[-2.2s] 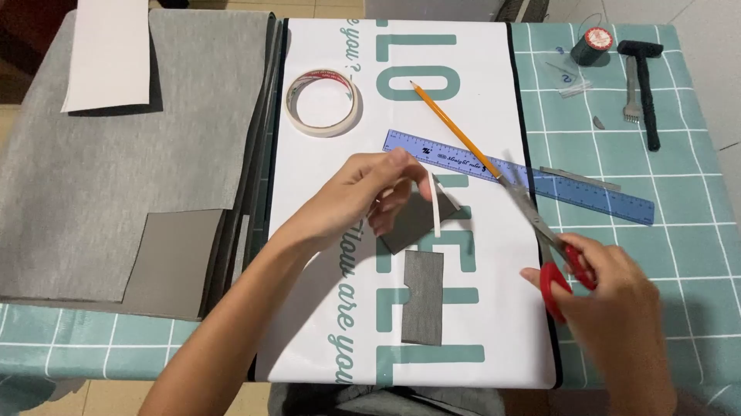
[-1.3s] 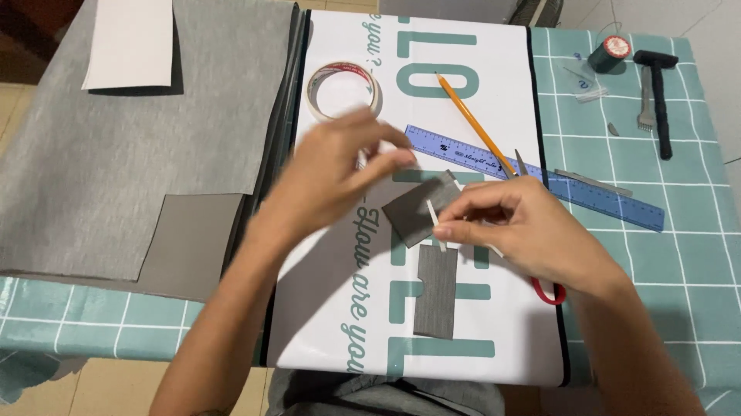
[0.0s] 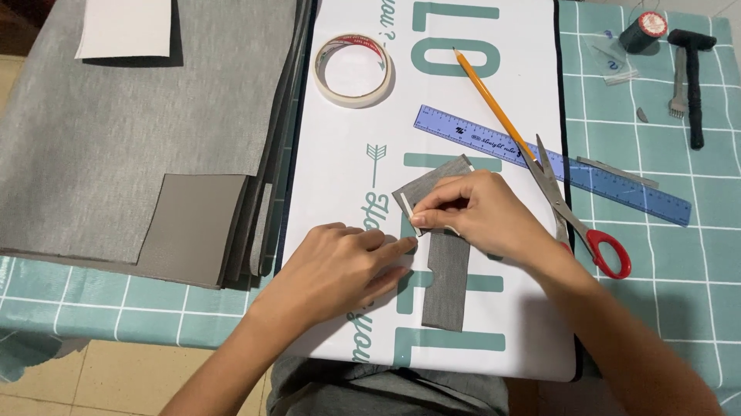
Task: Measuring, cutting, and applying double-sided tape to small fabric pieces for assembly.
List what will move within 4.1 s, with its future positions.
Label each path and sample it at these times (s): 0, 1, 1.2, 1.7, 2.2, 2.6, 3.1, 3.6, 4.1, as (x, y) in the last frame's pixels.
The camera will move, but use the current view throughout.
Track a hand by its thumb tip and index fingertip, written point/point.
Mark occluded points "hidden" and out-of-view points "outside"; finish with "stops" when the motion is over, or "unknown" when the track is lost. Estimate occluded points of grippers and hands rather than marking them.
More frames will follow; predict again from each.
right hand: (417, 219)/(411, 220) (415, 219)/(411, 222) (417, 219)/(411, 221) (416, 218)/(409, 218) (416, 219)/(405, 217) (415, 213)/(406, 207) (409, 199)/(390, 183) (410, 199)/(405, 202) (411, 203)/(409, 206)

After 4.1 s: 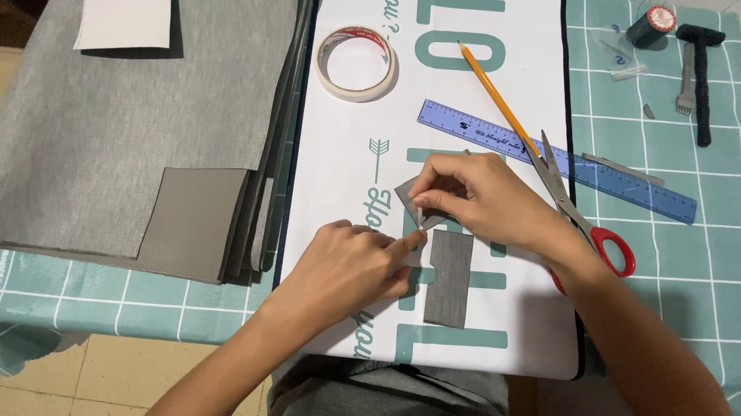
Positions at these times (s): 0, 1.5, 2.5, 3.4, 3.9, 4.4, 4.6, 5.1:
wide gray fabric piece: (434, 191) (436, 192) (436, 192) (438, 195) (440, 202) (444, 194) (447, 192) (440, 141)
thin white tape strip: (419, 215) (414, 218) (414, 216) (418, 215) (425, 222) (425, 222) (425, 222) (390, 110)
thin white tape strip: hidden hidden hidden hidden hidden (378, 10) (406, 3) (450, 98)
left hand: (401, 267)/(414, 238) (398, 268)/(413, 238) (411, 269)/(415, 238) (419, 246)/(406, 220) (436, 274)/(444, 251) (418, 160)/(430, 104) (431, 149)/(435, 116) (429, 134)/(432, 120)
right hand: (416, 199)/(414, 201) (412, 209)/(391, 169) (414, 202)/(404, 168) (416, 196)/(404, 167) (440, 181)/(425, 142) (451, 193)/(480, 143) (468, 182)/(495, 186) (461, 183)/(463, 167)

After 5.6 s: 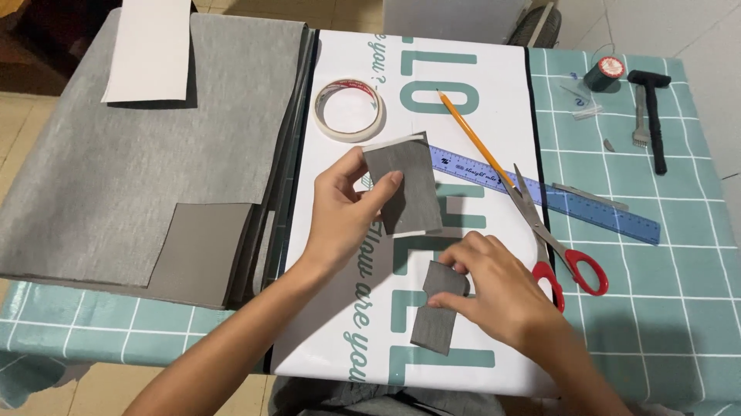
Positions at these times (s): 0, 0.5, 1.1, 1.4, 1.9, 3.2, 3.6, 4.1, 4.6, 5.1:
wide gray fabric piece: (404, 185) (434, 213) (432, 204) (437, 207) (435, 206) (432, 192) (429, 189) (435, 194) (439, 196) (442, 203)
notched gray fabric piece: (439, 307) (429, 218) (415, 207) (416, 210) (417, 209) (412, 199) (414, 197) (420, 200) (421, 202) (422, 207)
thin white tape strip: (394, 142) (408, 148) (428, 157) (434, 164) (428, 162) (426, 151) (426, 155) hidden hidden hidden
left hand: (396, 173)/(395, 165) (411, 184)/(425, 202) (402, 177)/(423, 184) (406, 183)/(429, 189) (412, 184)/(421, 180) (407, 181)/(416, 170) (414, 186)/(423, 183) (417, 191)/(417, 202) (417, 191)/(421, 191) (418, 193)/(426, 191)
right hand: (432, 301)/(443, 269) (436, 215)/(443, 194) (438, 202)/(456, 135) (443, 183)/(465, 147) (441, 190)/(468, 136) (446, 182)/(495, 155) (433, 180)/(481, 153) (441, 186)/(496, 139) (442, 183)/(493, 125) (444, 176)/(488, 120)

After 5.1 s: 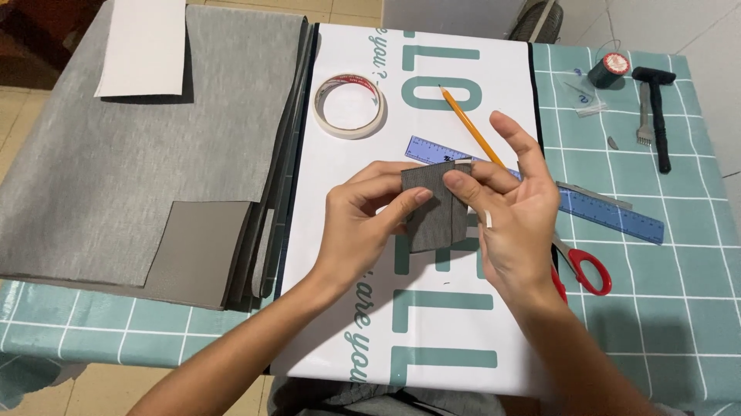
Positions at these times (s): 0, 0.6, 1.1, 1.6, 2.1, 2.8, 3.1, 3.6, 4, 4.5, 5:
wide gray fabric piece: (448, 202) (448, 203) (448, 204) (436, 208) (410, 191) (407, 201) (408, 204) (405, 204) (402, 200) (402, 204) (400, 206)
notched gray fabric piece: (428, 207) (429, 208) (428, 208) (419, 213) (401, 194) (403, 205) (404, 207) (401, 207) (398, 205) (398, 209) (396, 211)
thin white tape strip: (435, 139) (430, 135) (431, 137) (422, 127) (420, 126) (432, 133) (435, 135) (436, 147) (424, 132) (432, 143) (432, 151)
left hand: (424, 192)/(431, 191) (425, 191)/(414, 216) (425, 192)/(407, 220) (418, 180)/(421, 175) (413, 179)/(414, 182) (416, 181)/(417, 179) (417, 186)/(418, 180) (414, 184)/(414, 183) (411, 181)/(415, 176) (418, 187)/(419, 185) (415, 190)/(421, 190)
right hand: (450, 175)/(495, 118) (450, 176)/(499, 113) (450, 176)/(503, 113) (436, 187)/(492, 117) (430, 187)/(455, 160) (436, 176)/(444, 174) (434, 181)/(445, 171) (433, 181)/(441, 176) (426, 185)/(434, 183) (435, 186)/(436, 186) (433, 186)/(436, 188)

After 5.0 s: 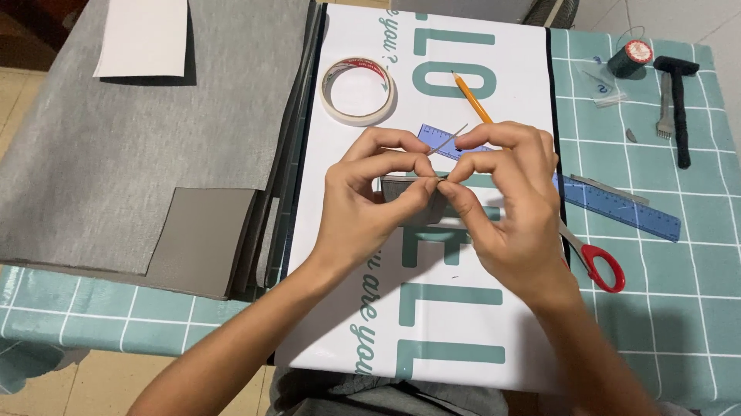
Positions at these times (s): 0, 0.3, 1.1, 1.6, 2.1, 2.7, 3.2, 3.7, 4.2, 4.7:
wide gray fabric piece: (412, 196) (414, 198) (413, 171) (458, 203) (451, 221) (459, 226) (462, 226) (462, 226) (464, 225) (459, 217)
notched gray fabric piece: (408, 201) (410, 202) (398, 181) (430, 225) (420, 258) stops
thin white tape strip: (448, 139) (449, 139) (400, 98) (426, 122) (410, 88) (428, 100) (444, 110) (459, 109) (464, 139) (465, 143)
left hand: (428, 180)/(435, 180) (432, 184)/(436, 186) (391, 143)/(396, 146) (422, 163)/(425, 163) (395, 134)/(395, 112) (445, 193)/(406, 98) (431, 192)/(417, 107) (426, 194)/(437, 112) (427, 211)/(470, 179) (430, 221)/(477, 156)
right hand: (448, 176)/(451, 178) (454, 174)/(453, 183) (469, 177)/(486, 174) (451, 175)/(511, 91) (433, 198)/(430, 150) (451, 189)/(448, 195) (452, 185)/(450, 189) (460, 200)/(454, 204) (499, 198)/(496, 188) (506, 206)/(513, 169)

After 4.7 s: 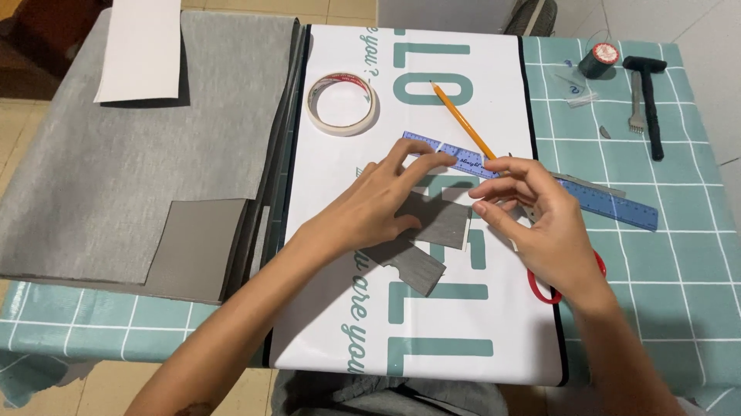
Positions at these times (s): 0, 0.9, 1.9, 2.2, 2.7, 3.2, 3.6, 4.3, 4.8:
wide gray fabric piece: (438, 218) (425, 208) (415, 195) stops
thin white tape strip: (439, 148) (430, 110) (400, 80) (400, 83) hidden hidden hidden hidden hidden
left hand: (412, 224)/(450, 160) (403, 224)/(450, 143) (385, 214)/(419, 113) (383, 214)/(419, 119) (380, 212)/(416, 123) (386, 216)/(414, 123) stops
right hand: (479, 206)/(484, 170) (464, 218)/(463, 217) (421, 221)/(413, 239) (416, 226)/(420, 243) (432, 222)/(415, 243) (416, 225)/(416, 241) stops

